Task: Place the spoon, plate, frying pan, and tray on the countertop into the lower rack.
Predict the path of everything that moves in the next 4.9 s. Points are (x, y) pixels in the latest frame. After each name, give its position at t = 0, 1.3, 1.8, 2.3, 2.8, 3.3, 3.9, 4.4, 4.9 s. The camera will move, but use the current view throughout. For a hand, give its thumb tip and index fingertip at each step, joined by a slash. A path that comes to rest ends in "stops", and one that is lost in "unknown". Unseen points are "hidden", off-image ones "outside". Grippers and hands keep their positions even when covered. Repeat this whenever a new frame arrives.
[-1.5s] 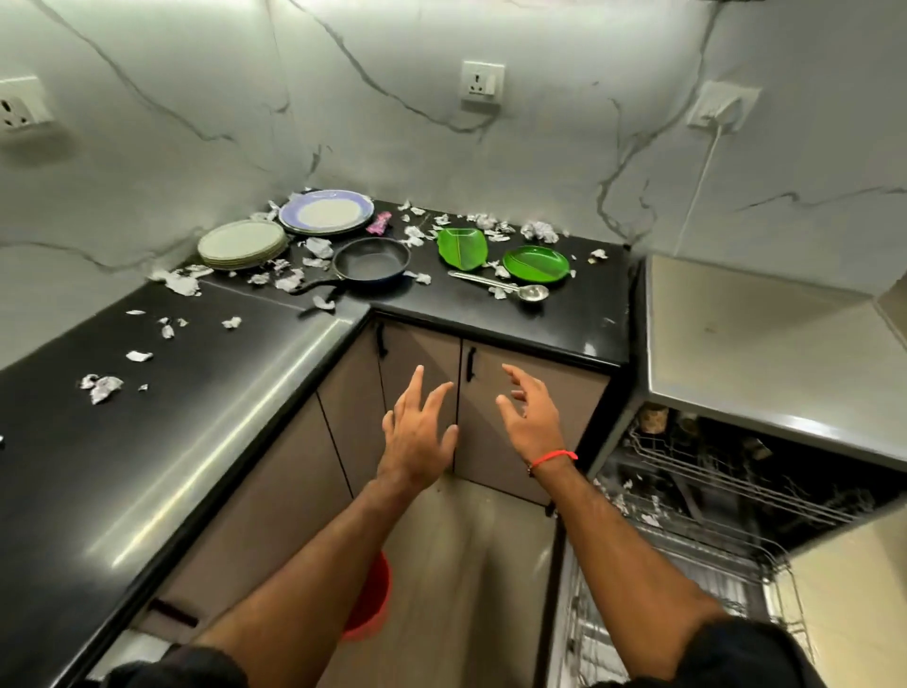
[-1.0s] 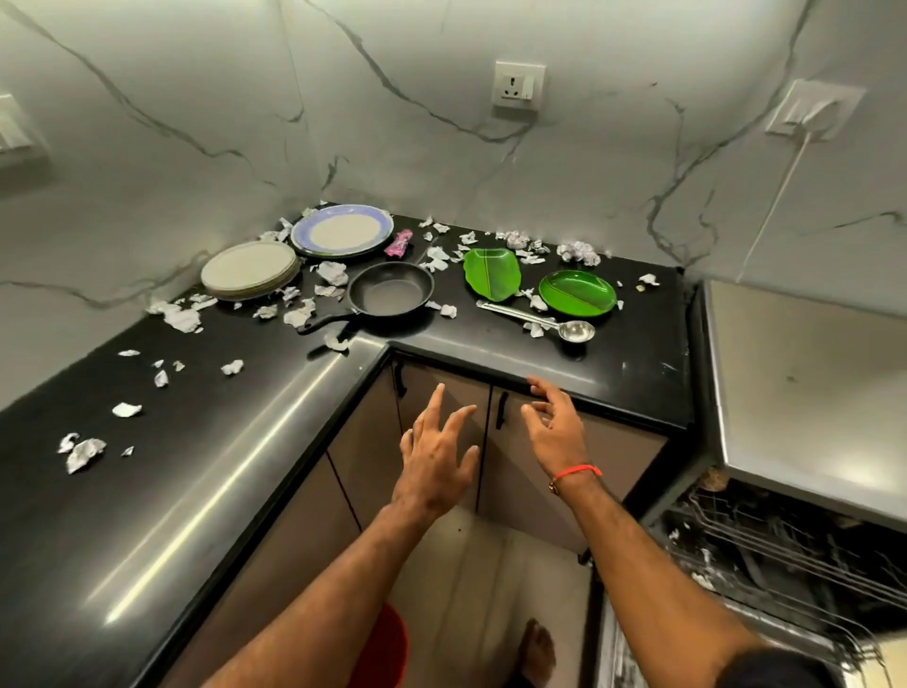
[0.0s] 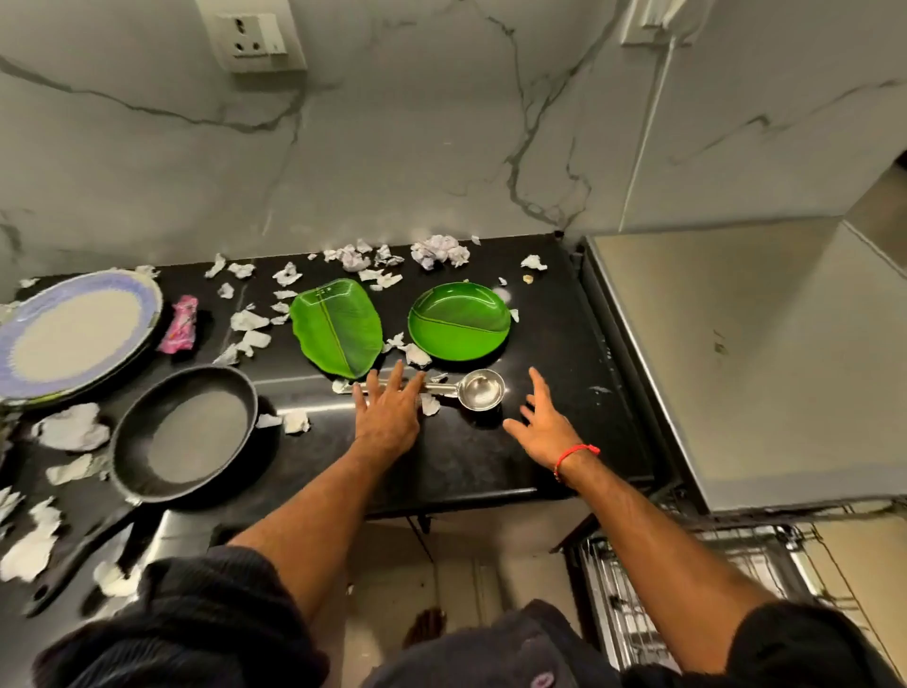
steel ladle: (442, 389) (894, 649) outside (685, 653) (681, 663) (657, 644) (648, 640) stops
left hand: (413, 404)/(419, 376) outside/(864, 663) (725, 683)/(728, 673) (666, 655)/(669, 658) (670, 671)/(669, 663) (668, 667)/(667, 665) (701, 670)/(711, 664) (730, 617)/(750, 605) (505, 440)/(514, 419)
right hand: (502, 427)/(531, 371) outside outside (725, 670)/(731, 653) (708, 665)/(723, 654) (704, 660)/(717, 651) outside/(756, 675) (810, 652)/(797, 625) (588, 452)/(579, 425)

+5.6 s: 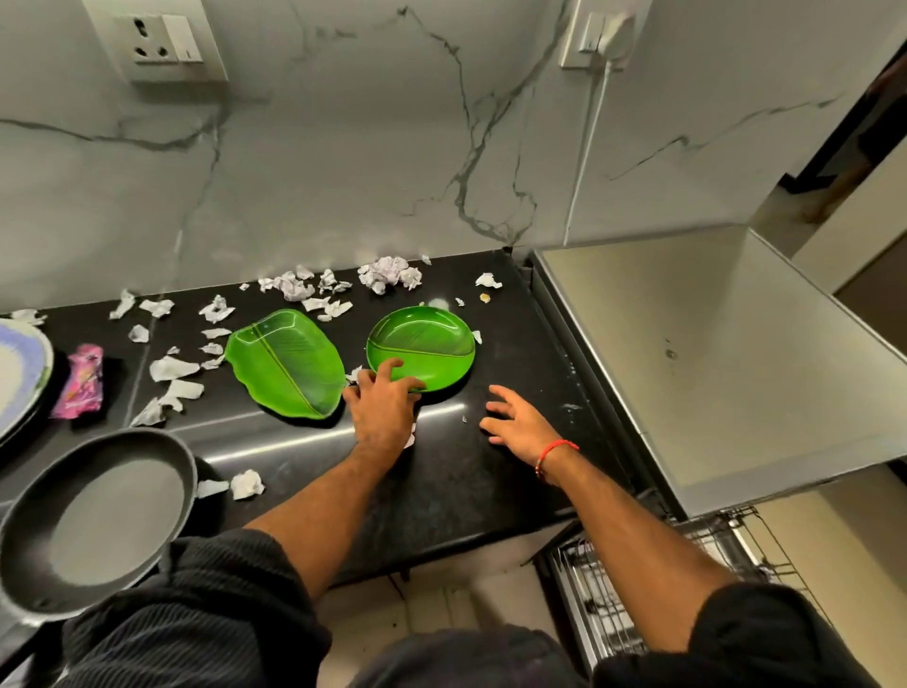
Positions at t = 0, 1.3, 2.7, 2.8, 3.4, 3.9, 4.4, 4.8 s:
round green plate: (421, 348) outside (676, 581) stops
left hand: (417, 394)/(422, 384) (897, 674)/outside (669, 550)/(645, 542) (662, 558)/(642, 551) (712, 589)/(709, 583) (545, 496)/(547, 485) (307, 430)/(286, 431) (303, 396)/(296, 401)
right hand: (483, 426)/(488, 390) outside (689, 634)/(694, 602) (692, 638)/(698, 606) (749, 621)/(733, 596) (635, 528)/(622, 515) (409, 444)/(399, 420) (390, 424)/(382, 399)

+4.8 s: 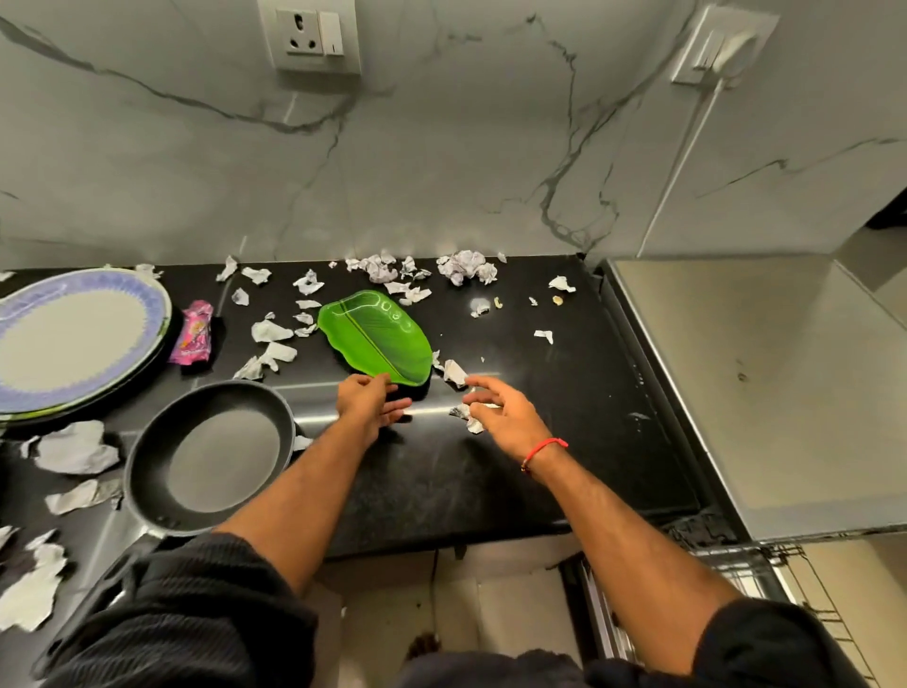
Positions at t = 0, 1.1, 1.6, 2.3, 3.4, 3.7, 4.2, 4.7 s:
green leaf-shaped tray: (376, 338) (812, 650) (735, 665) (658, 618) (660, 601) stops
black and blue frying pan: (210, 457) (210, 457) (210, 457) (210, 457) (210, 457) (210, 457) (220, 458) (314, 405)
left hand: (389, 371)/(382, 375) (773, 597)/(773, 581) (702, 615)/(691, 608) (657, 575)/(648, 595) (555, 478)/(559, 469) (336, 468)/(342, 454) (179, 511)/(121, 523) (248, 438)/(248, 469)
right hand: (473, 407)/(467, 383) outside outside (676, 640)/(668, 654) (610, 494)/(596, 497) (430, 459)/(418, 447) (308, 475)/(301, 436) (384, 465)/(401, 401)

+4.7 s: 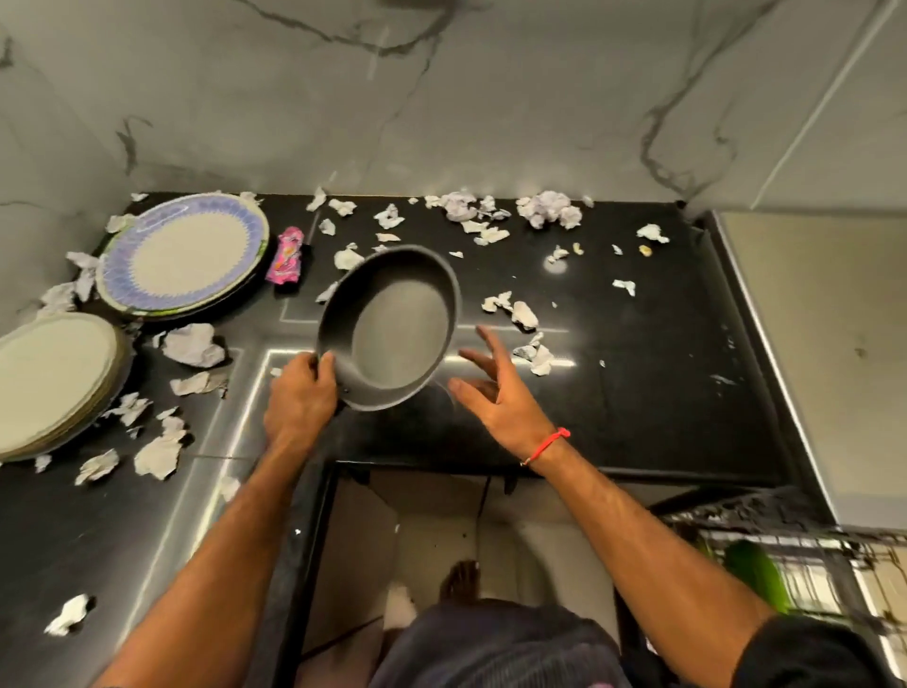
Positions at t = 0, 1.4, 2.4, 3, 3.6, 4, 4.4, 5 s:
black and blue frying pan: (388, 328) outside outside outside stops
left hand: (331, 348)/(328, 378) outside outside outside (582, 652)/(582, 613) (318, 572)/(311, 535) (214, 517)/(197, 487) (72, 452)/(48, 457)
right hand: (449, 387)/(470, 330) outside outside outside (655, 627)/(636, 585) (385, 526)/(369, 489) (271, 463)/(256, 430) (187, 386)/(163, 357)

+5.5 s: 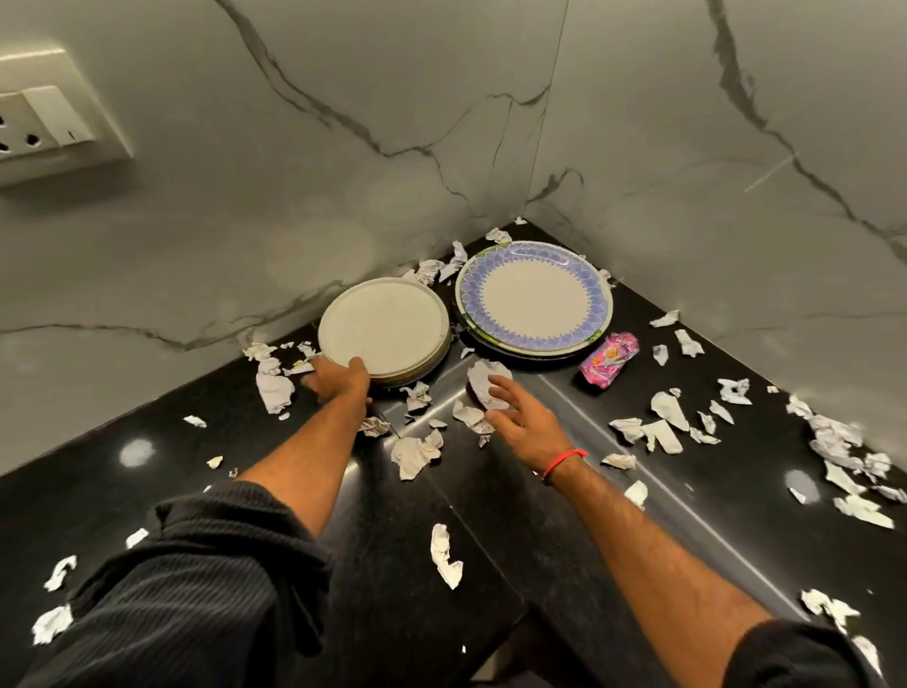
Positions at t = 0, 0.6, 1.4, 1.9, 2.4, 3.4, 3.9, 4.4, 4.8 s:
small white plate: (383, 326) (421, 361) outside outside outside outside stops
left hand: (357, 363)/(334, 360) (376, 372)/(379, 366) outside outside outside outside outside (541, 442)/(544, 433) (406, 380)/(396, 356)
right hand: (490, 415)/(491, 379) (523, 470)/(548, 412) outside outside outside outside outside (621, 500)/(615, 463) (523, 430)/(514, 395)

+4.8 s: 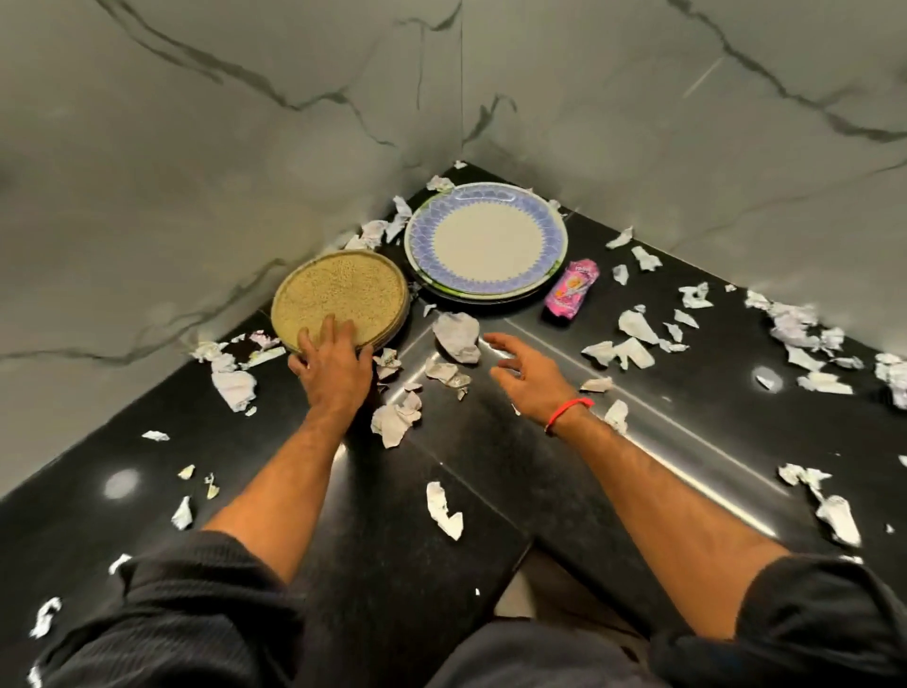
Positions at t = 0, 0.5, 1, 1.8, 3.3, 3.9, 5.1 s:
tan speckled plate: (339, 299) (363, 295) (792, 499) hidden outside outside outside
left hand: (370, 348)/(354, 327) (339, 293)/(332, 287) (666, 386)/(674, 379) outside unknown
right hand: (496, 373)/(481, 340) (512, 392)/(503, 357) (751, 529)/(750, 508) outside outside outside outside

